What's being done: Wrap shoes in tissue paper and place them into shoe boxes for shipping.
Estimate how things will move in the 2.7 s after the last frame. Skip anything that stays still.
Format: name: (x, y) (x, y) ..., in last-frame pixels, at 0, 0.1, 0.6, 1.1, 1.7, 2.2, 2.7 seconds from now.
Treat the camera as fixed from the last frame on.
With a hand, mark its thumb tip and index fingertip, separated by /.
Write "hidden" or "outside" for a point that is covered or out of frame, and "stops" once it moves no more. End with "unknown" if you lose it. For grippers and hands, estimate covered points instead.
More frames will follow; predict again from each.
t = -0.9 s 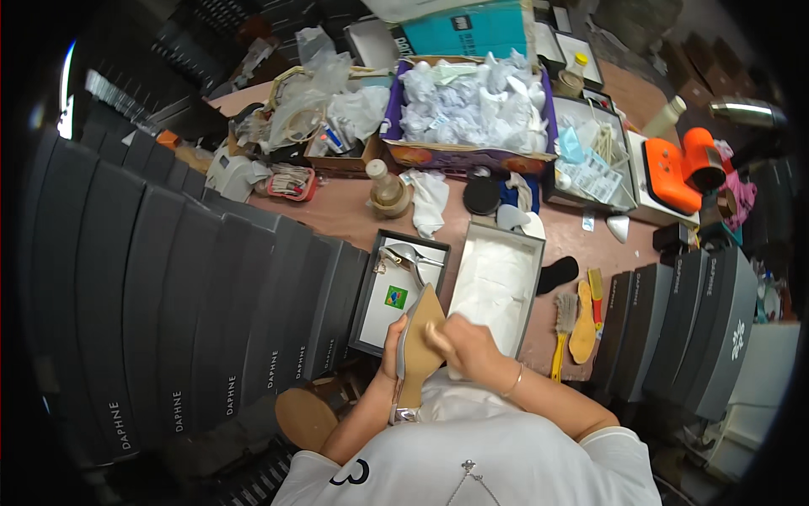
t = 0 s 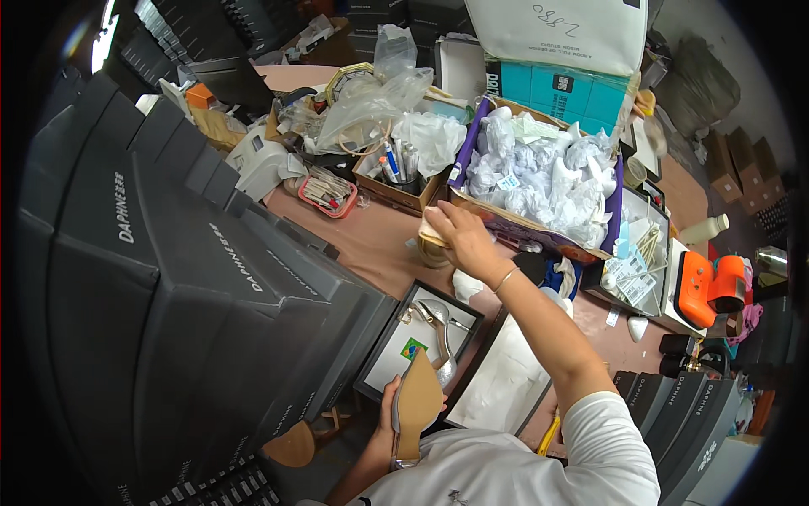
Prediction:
silver high-heeled shoe with tan sole: (415, 405) (412, 406) (413, 411) (414, 410) (454, 421) (453, 419) (448, 416)
small yellowish cleaning sponge: (432, 234) (433, 235) (452, 230) (446, 237) (490, 390) (443, 420) (457, 446)
left hand: (392, 375)/(432, 378) (391, 376)/(431, 379) (391, 379)/(431, 381) (393, 380)/(433, 384) (455, 385)/(481, 380) (456, 381)/(485, 376) (449, 381)/(479, 386)
right hand: (445, 236)/(431, 215) (442, 237)/(430, 214) (461, 230)/(457, 202) (456, 241)/(453, 210) (483, 405)/(488, 396) (471, 405)/(474, 396) (474, 428)/(480, 422)

